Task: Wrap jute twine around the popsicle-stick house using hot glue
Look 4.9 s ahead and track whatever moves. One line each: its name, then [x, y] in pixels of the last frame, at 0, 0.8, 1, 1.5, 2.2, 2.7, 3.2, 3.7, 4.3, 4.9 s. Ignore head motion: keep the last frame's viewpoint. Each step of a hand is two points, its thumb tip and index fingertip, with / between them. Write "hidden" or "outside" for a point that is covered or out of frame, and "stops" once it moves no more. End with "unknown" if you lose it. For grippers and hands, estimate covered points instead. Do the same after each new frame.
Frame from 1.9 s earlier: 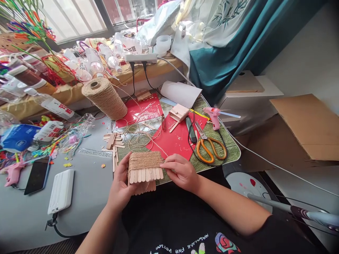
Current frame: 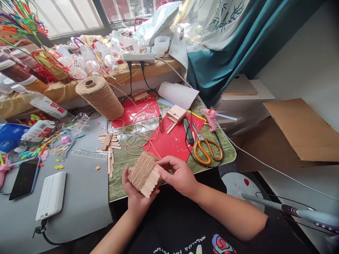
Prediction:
twine-wrapped popsicle-stick house: [144, 174] [153, 184] [154, 185] [151, 184] [146, 179] [148, 178] [149, 177] [147, 176] stops
pink hot glue gun: [210, 117] [210, 117] [210, 117] [210, 117] [210, 117] [210, 117] [211, 116] [206, 121] [169, 141] [170, 148]
loose jute twine strand: [147, 140] [146, 143] [146, 143] [147, 143] [145, 143] [146, 142] [148, 140] [144, 140] [141, 139] [140, 140]
left hand: [157, 188]/[127, 168] [155, 174]/[152, 164] [155, 173]/[151, 166] [151, 172]/[148, 167] [146, 162]/[144, 161] [149, 161]/[146, 159] [151, 162]/[147, 160] [149, 162]/[148, 160] [148, 162]/[143, 156] [149, 161]/[143, 156]
right hand: [159, 170]/[157, 164] [160, 168]/[156, 168] [161, 168]/[157, 166] [164, 170]/[160, 167] [158, 179]/[148, 176] [183, 161]/[180, 159] [206, 122]/[211, 117] [199, 126]/[197, 119] [164, 147]/[162, 155] [168, 158]/[160, 152]

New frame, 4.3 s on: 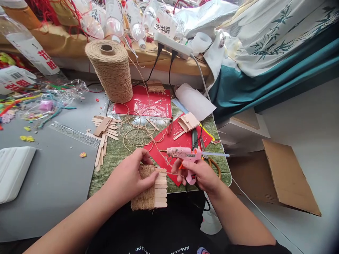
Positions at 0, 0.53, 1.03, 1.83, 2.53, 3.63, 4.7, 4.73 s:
pink hot glue gun: [188, 157] [187, 165] [185, 166] [182, 167] [183, 167] [191, 167] [230, 142] [229, 142]
loose jute twine strand: [153, 141] [152, 142] [151, 141] [150, 142] [150, 142] [151, 142] [163, 146] [163, 146]
right hand: [181, 161]/[173, 167] [181, 175]/[171, 163] [180, 173]/[169, 165] [176, 173]/[166, 167] [177, 173]/[167, 167] [183, 173]/[173, 164] [223, 143]/[222, 138] [223, 142]/[221, 137]

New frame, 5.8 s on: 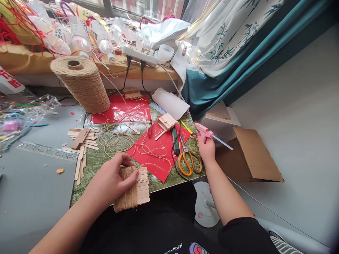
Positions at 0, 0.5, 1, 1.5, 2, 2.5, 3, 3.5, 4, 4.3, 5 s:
left hand: [137, 170]/[130, 163] [137, 171]/[129, 163] [136, 171]/[130, 163] [136, 171]/[130, 163] [135, 172]/[130, 165] [135, 172]/[130, 165] [135, 170]/[137, 169] [135, 171]/[139, 167] [133, 171]/[133, 168] stops
right hand: [199, 136]/[199, 133] [198, 136]/[197, 128] [200, 144]/[204, 143] [147, 161]/[142, 157] [140, 164]/[140, 166] [135, 162]/[138, 162] [141, 163]/[143, 164] [151, 177]/[146, 179] [145, 190]/[140, 175] [148, 180]/[144, 163] [141, 188]/[138, 187]

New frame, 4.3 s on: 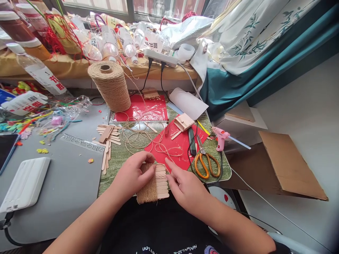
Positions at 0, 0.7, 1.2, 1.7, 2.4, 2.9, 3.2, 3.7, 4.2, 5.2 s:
loose jute twine strand: [160, 147] [163, 147] [162, 146] [162, 146] [161, 146] [162, 146] [162, 146] [163, 146] [164, 147] [166, 152]
left hand: [153, 166]/[153, 163] [154, 164]/[154, 162] [153, 164]/[153, 162] [153, 163]/[153, 162] [151, 163]/[154, 165] [148, 180]/[160, 177] [151, 183]/[161, 180] [153, 182]/[162, 177] [152, 181]/[161, 175] [153, 181]/[162, 173]
right hand: [168, 177]/[163, 160] [162, 183]/[159, 183] [162, 173]/[156, 166] [163, 171]/[157, 164] [163, 177]/[154, 165] [164, 177]/[155, 167] [163, 179]/[155, 167] [161, 182]/[154, 165] [169, 185]/[168, 170] [168, 209]/[159, 184]

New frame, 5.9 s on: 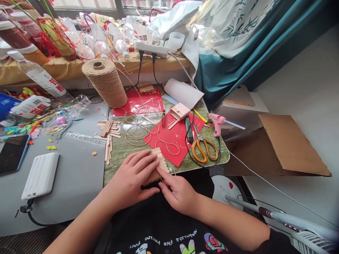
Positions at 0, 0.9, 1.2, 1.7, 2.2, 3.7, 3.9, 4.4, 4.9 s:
loose jute twine strand: [159, 140] [160, 139] [161, 139] [161, 138] [160, 139] [167, 141] stops
left hand: [156, 182]/[161, 162] [154, 179]/[158, 158] [156, 179]/[156, 156] [147, 158]/[146, 146] [142, 151]/[144, 149] [152, 177]/[160, 163] [152, 177]/[160, 165] [152, 177]/[163, 172] [155, 174]/[158, 161]
right hand: [161, 186]/[154, 167] [166, 191]/[162, 182] [167, 186]/[164, 182] [166, 171]/[159, 165] [164, 173]/[155, 163] [167, 185]/[163, 176] [167, 183]/[162, 176] [167, 179]/[162, 179] [163, 175]/[159, 177]

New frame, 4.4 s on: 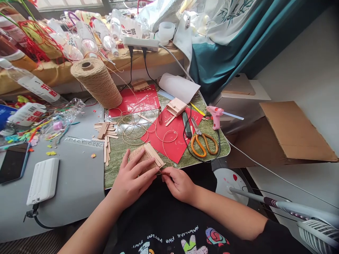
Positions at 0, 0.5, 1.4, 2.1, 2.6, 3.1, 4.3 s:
left hand: [150, 175]/[159, 170] [153, 172]/[154, 160] [132, 153]/[136, 147] [137, 158]/[145, 156] [148, 173]/[157, 167] [149, 180]/[158, 167] [149, 177]/[157, 165]
right hand: [165, 177]/[160, 177] [161, 173]/[157, 175] [162, 172]/[153, 167] [161, 173]/[155, 171] [163, 173]/[156, 171] [162, 174]/[157, 172] [215, 120]/[228, 116]

